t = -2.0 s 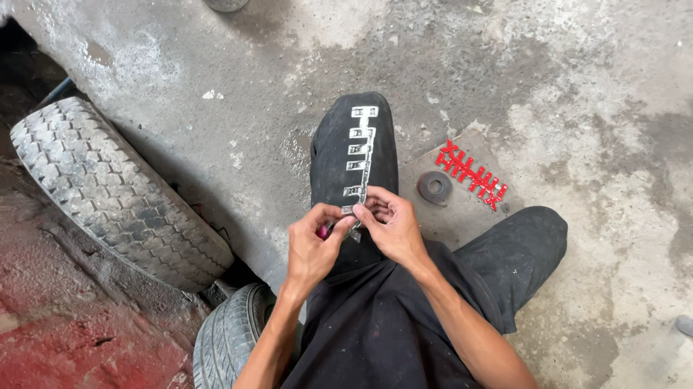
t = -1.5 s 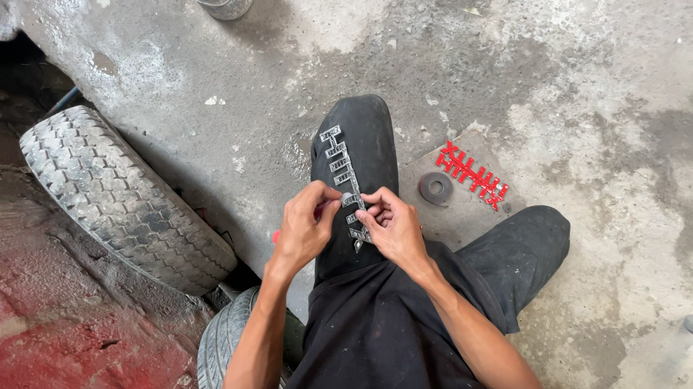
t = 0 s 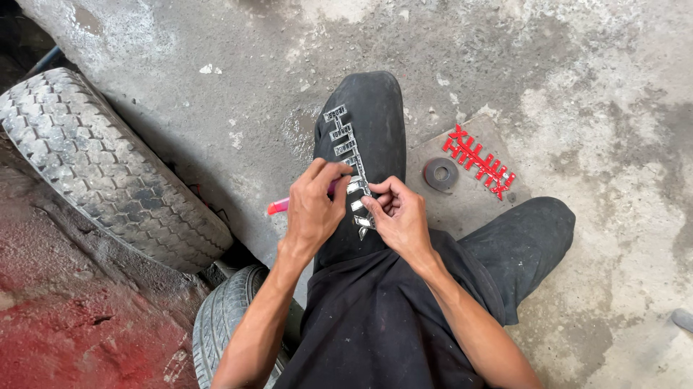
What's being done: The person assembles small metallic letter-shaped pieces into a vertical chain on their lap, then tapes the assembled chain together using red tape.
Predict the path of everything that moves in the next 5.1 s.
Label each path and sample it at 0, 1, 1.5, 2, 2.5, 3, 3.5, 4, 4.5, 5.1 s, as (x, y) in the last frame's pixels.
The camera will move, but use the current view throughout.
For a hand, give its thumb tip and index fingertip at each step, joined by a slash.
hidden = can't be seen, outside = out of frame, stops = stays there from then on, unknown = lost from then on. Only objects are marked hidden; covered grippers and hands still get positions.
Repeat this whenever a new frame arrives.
chrome letter emblem strip: (352, 171) (354, 171) (353, 174) (353, 173) (360, 171) (359, 171) (356, 171) (355, 171) (348, 177) (372, 197)
pink craft knife: (306, 198) (310, 195) (310, 198) (309, 197) (316, 194) (315, 194) (308, 196) (308, 199) (322, 188) (342, 211)
left hand: (346, 176)/(346, 171) (355, 178)/(356, 171) (353, 182)/(357, 174) (353, 181)/(355, 174) (366, 179)/(369, 173) (363, 177)/(363, 174) (357, 181)/(359, 178) (356, 179)/(359, 175) (351, 173)/(340, 177) (381, 202)/(383, 194)
right hand: (363, 199)/(368, 193) (365, 197)/(370, 192) (366, 201)/(371, 196) (365, 201)/(370, 196) (373, 199)/(379, 195) (370, 199)/(376, 196) (368, 198)/(373, 194) (368, 198)/(373, 194) (368, 201)/(367, 191) (387, 221)/(389, 213)

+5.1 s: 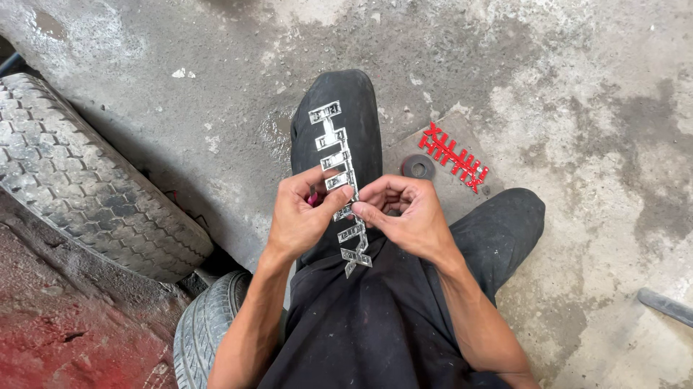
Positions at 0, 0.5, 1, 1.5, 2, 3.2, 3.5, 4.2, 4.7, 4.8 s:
chrome letter emblem strip: (341, 186) (342, 186) (344, 177) (337, 188) (349, 195) (345, 219) (335, 215) (361, 224) (361, 219) (363, 215)
pink craft knife: (312, 200) (315, 202) (333, 214) (340, 219) (348, 227) (369, 244) (362, 238) (374, 254) (369, 257) (368, 258)
left hand: (349, 190)/(351, 182) (351, 186)/(354, 181) (362, 189)/(354, 193) (348, 187)/(357, 175) (377, 199)/(375, 192) (362, 198)/(371, 194) (345, 196)/(364, 192) (350, 210)/(397, 199) (367, 213)/(400, 213) (372, 209)/(401, 208)
right hand: (356, 208)/(359, 200) (375, 200)/(373, 189) (375, 198)/(381, 192) (409, 190)/(395, 196) (409, 230)/(404, 218) (438, 259)/(441, 264) (478, 255)/(491, 259) (433, 240)/(449, 237) (411, 249)/(412, 239) (411, 247)/(413, 234)

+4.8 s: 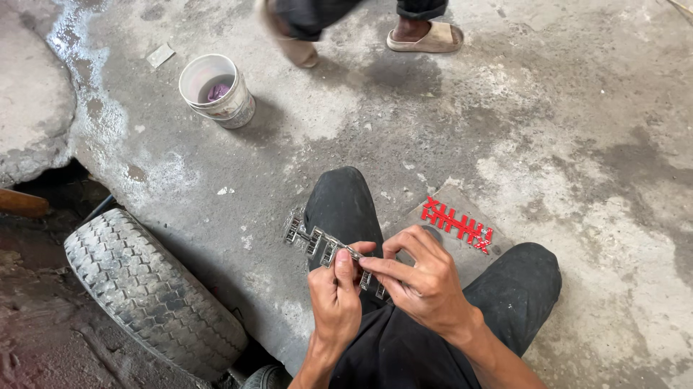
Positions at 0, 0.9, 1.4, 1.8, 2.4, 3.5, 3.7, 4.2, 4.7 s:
chrome letter emblem strip: (338, 254) (334, 257) (332, 260) (333, 252) (328, 247) (297, 250) (289, 252) (291, 261) (312, 282)
pink craft knife: (346, 285) (342, 291) (345, 293) (347, 282) hidden hidden hidden (305, 281) hidden
left hand: (344, 250)/(370, 249) (325, 249)/(357, 245) (325, 245)/(350, 249) (340, 241)/(353, 245) (343, 235)/(354, 243) (299, 233)/(313, 225) (293, 238)/(307, 229) (315, 244)/(316, 234) (363, 250)/(366, 243)
right hand: (374, 272)/(366, 258) (407, 241)/(397, 237) (411, 270)/(396, 274) (400, 296)/(395, 278) (377, 300)/(370, 286) (367, 303)/(365, 290) (371, 298)/(369, 288) (377, 276)/(376, 269) (386, 261)/(393, 259)

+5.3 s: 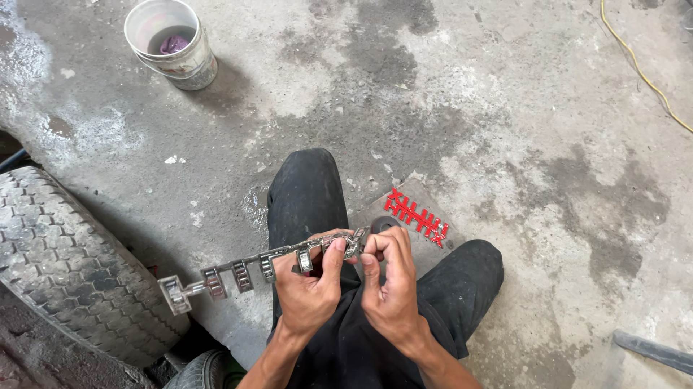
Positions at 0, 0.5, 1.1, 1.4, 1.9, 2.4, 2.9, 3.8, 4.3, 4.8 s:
chrome letter emblem strip: (267, 266) (245, 252) (331, 209) (325, 223) (258, 281) (259, 273) (251, 261) (262, 257) (273, 244) (341, 188)
pink craft knife: hidden (307, 278) (304, 290) (303, 295) (301, 303) (314, 300) (307, 290) (313, 292) (309, 295) (285, 275)
left hand: (339, 239)/(346, 231) (312, 224)/(327, 221) (341, 184)/(349, 185) (326, 201)/(335, 203) (308, 257)/(314, 249) (325, 253)/(333, 248) (312, 243)/(324, 240) (323, 243)/(336, 245) (329, 248)/(335, 265) (310, 254)/(298, 232)
right hand: (359, 250)/(364, 253) (367, 266)/(368, 253) (360, 229)/(361, 225) (350, 242)/(353, 242) (334, 274)/(339, 268) (345, 267)/(351, 260) (367, 266)/(372, 274) (348, 262)/(355, 253) (369, 246)/(366, 233) (336, 230)/(338, 225)

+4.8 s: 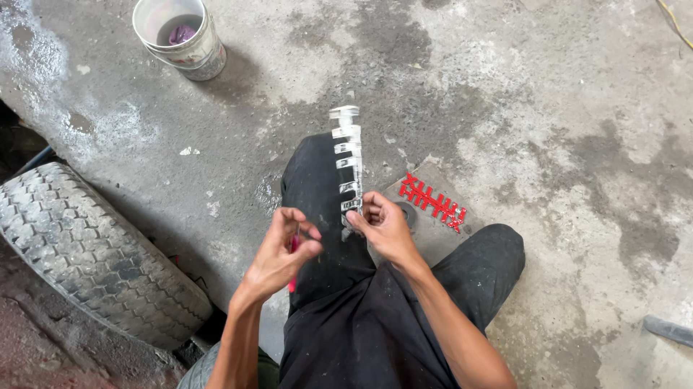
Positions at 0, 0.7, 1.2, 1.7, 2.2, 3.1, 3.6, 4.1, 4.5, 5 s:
chrome letter emblem strip: (350, 168) (329, 162) (330, 159) (330, 157) (331, 158) (333, 160) (333, 164) (339, 162) (366, 154) (381, 157)
pink craft knife: (293, 259) (276, 228) (278, 219) (279, 217) (281, 222) (287, 228) (284, 231) (286, 231) (299, 223) (285, 225)
left hand: (319, 238)/(306, 215) (305, 215)/(307, 208) (309, 206)/(313, 199) (310, 203)/(315, 197) (311, 207)/(317, 200) (309, 211)/(314, 205) (313, 213)/(318, 207) (308, 215)/(308, 208) (321, 213)/(318, 205) (324, 212)/(317, 205)
right hand: (346, 212)/(349, 207) (319, 197)/(332, 190) (323, 195)/(339, 180) (323, 192)/(340, 179) (325, 191)/(341, 180) (326, 192)/(343, 181) (325, 197)/(343, 186) (327, 191)/(342, 181) (338, 194)/(355, 183) (335, 199)/(357, 186)

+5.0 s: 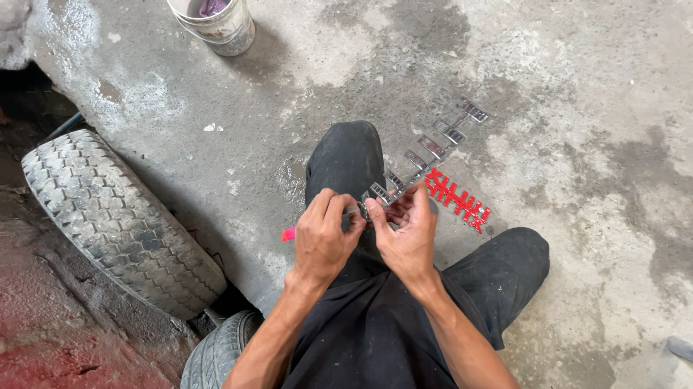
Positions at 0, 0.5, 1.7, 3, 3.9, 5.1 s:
chrome letter emblem strip: (422, 162) (440, 178) (389, 167) (385, 163) (381, 165) (374, 171)
pink craft knife: (316, 225) (303, 215) hidden (305, 216) (299, 217) (292, 224)
left hand: (356, 213)/(351, 207) (326, 202)/(324, 209) (329, 195)/(328, 191) (328, 193)/(329, 188) (327, 194)/(327, 190) (319, 202)/(319, 199)
right hand: (369, 201)/(393, 189) (397, 204)/(409, 193) (365, 180)/(370, 184) (342, 172)/(364, 172) (343, 176)/(361, 177) (335, 179)/(356, 180)

